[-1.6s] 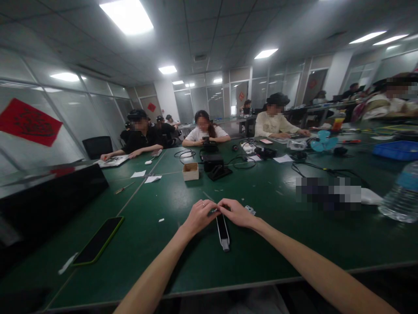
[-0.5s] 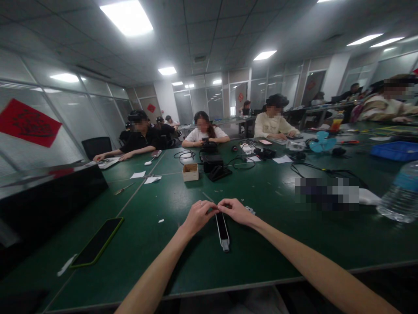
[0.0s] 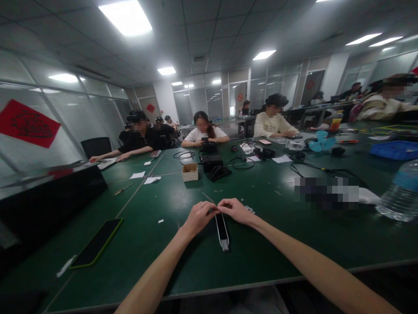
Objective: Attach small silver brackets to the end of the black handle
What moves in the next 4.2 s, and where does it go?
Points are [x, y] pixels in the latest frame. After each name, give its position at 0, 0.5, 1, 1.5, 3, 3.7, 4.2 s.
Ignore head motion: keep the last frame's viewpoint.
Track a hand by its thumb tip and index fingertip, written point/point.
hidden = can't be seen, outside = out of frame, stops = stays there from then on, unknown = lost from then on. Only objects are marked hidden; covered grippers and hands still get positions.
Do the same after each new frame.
right hand: [218, 208]/[217, 211] [218, 209]/[219, 213] [219, 208]/[220, 211] [220, 206]/[221, 211] [219, 208]/[220, 210] [219, 208]/[220, 210] [222, 201]/[224, 203]

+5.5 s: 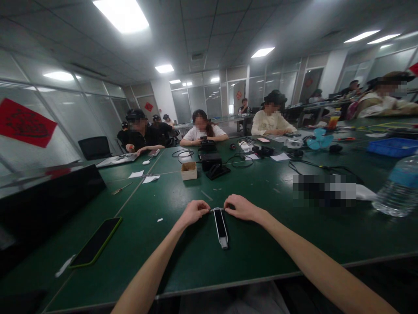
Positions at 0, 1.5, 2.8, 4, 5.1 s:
small silver bracket: hidden hidden hidden [228, 196] [205, 205]
small silver bracket: hidden hidden hidden [249, 211] [239, 201]
left hand: [209, 211]/[209, 211] [210, 213]/[209, 212] [213, 211]/[213, 214] [217, 207]/[216, 204] [204, 200]/[206, 201]
right hand: [226, 210]/[226, 210] [226, 211]/[226, 212] [226, 210]/[227, 211] [230, 195]/[230, 196] [242, 192]/[244, 195]

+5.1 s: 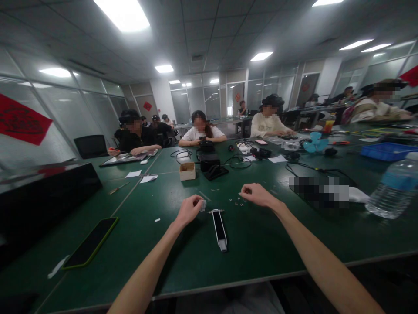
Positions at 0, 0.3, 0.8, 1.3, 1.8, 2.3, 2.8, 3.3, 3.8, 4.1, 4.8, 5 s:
small silver bracket: [203, 206] [203, 212] stops
small silver bracket: [237, 202] [234, 200] [232, 206] [230, 207] [230, 208] [230, 208] hidden hidden hidden hidden [229, 207] [229, 208]
left hand: [202, 201]/[204, 202] [202, 208]/[203, 208] [203, 212]/[204, 212] [205, 211]/[206, 211] [207, 218]/[208, 214] [206, 217]/[208, 213] [207, 216]/[206, 214] [208, 216]/[207, 213] [209, 216]/[209, 213] [209, 217]/[209, 213] [210, 220]/[209, 214] [212, 219]/[210, 214]
right hand: [240, 193]/[242, 196] [234, 202]/[236, 204] [228, 210]/[230, 210] [224, 211]/[225, 212] stops

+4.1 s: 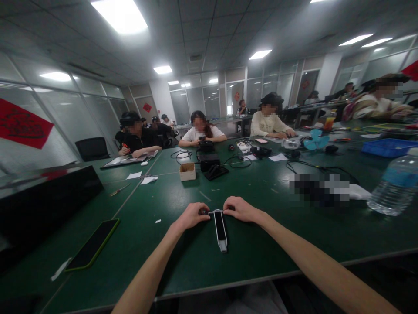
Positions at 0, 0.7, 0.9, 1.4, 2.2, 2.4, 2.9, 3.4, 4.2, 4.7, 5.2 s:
small silver bracket: hidden [229, 207] [230, 208] [227, 209] [229, 209] [229, 210] [229, 210] [227, 214] stops
right hand: [224, 212]/[225, 212] [224, 212]/[225, 213] [223, 212]/[225, 213] [229, 212]/[224, 206] [228, 215]/[225, 209] [227, 214]/[227, 210] [223, 215]/[225, 212] [242, 197]/[241, 197] [238, 201]/[236, 203] [228, 211]/[226, 212] [226, 211]/[224, 211]

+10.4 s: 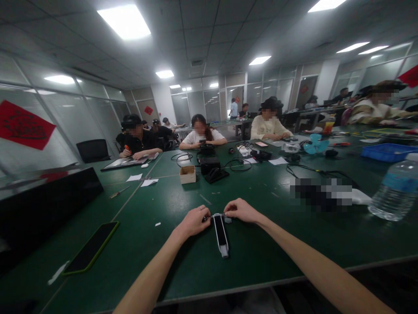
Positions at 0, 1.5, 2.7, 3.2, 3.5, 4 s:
left hand: [210, 220]/[210, 219] [211, 219]/[212, 218] [216, 214]/[216, 213] [210, 219]/[211, 220] stops
right hand: [226, 214]/[224, 214] [233, 203]/[232, 206] [216, 212]/[215, 212] [230, 213]/[228, 214] [230, 216]/[229, 217] [229, 216]/[229, 217]

